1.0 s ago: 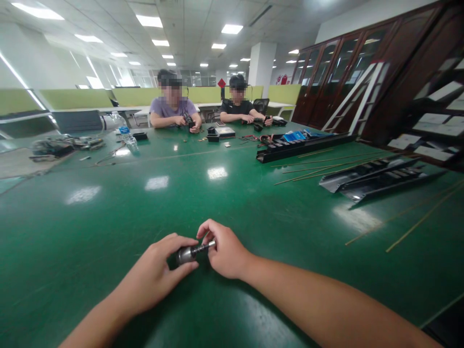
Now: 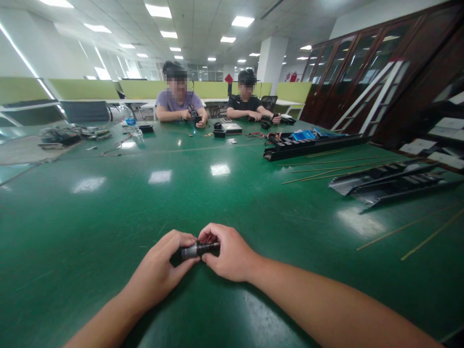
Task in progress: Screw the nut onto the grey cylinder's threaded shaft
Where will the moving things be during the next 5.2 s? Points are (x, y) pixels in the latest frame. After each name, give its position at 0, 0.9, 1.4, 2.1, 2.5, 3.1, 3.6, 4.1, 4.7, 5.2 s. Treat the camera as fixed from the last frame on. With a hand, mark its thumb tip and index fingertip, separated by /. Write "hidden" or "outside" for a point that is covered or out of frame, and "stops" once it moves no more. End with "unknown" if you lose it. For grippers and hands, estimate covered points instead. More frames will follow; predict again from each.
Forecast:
grey cylinder with threaded shaft: (191, 252) (190, 249) (190, 249) (188, 250) (186, 248) (184, 245) (182, 243) (181, 241) (178, 240) (178, 239)
small metal nut: (202, 248) (201, 245) (200, 245) (200, 246) (199, 243) (201, 240) (203, 237) (204, 235) stops
left hand: (194, 256)/(194, 246) (194, 256)/(195, 244) (194, 256)/(194, 243) (192, 256)/(191, 244) (191, 254)/(190, 242) (188, 253)/(188, 239) (186, 252)/(185, 236) (184, 250)/(184, 234) (183, 249)/(182, 233) (181, 248)/(180, 232)
right hand: (207, 256)/(200, 244) (202, 252)/(196, 246) (201, 251)/(196, 246) (200, 252)/(197, 247) (198, 251)/(197, 245) (199, 246)/(198, 243) (201, 243)/(201, 238) (202, 242)/(202, 236) stops

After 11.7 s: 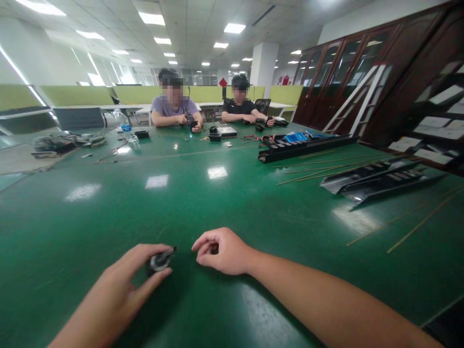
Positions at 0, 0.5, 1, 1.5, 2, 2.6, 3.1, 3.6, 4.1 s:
right hand: (199, 263)/(192, 253) (204, 258)/(195, 241) (200, 257)/(193, 245) (197, 256)/(194, 248) (198, 254)/(194, 248) (198, 254)/(195, 248) (198, 254)/(196, 248) stops

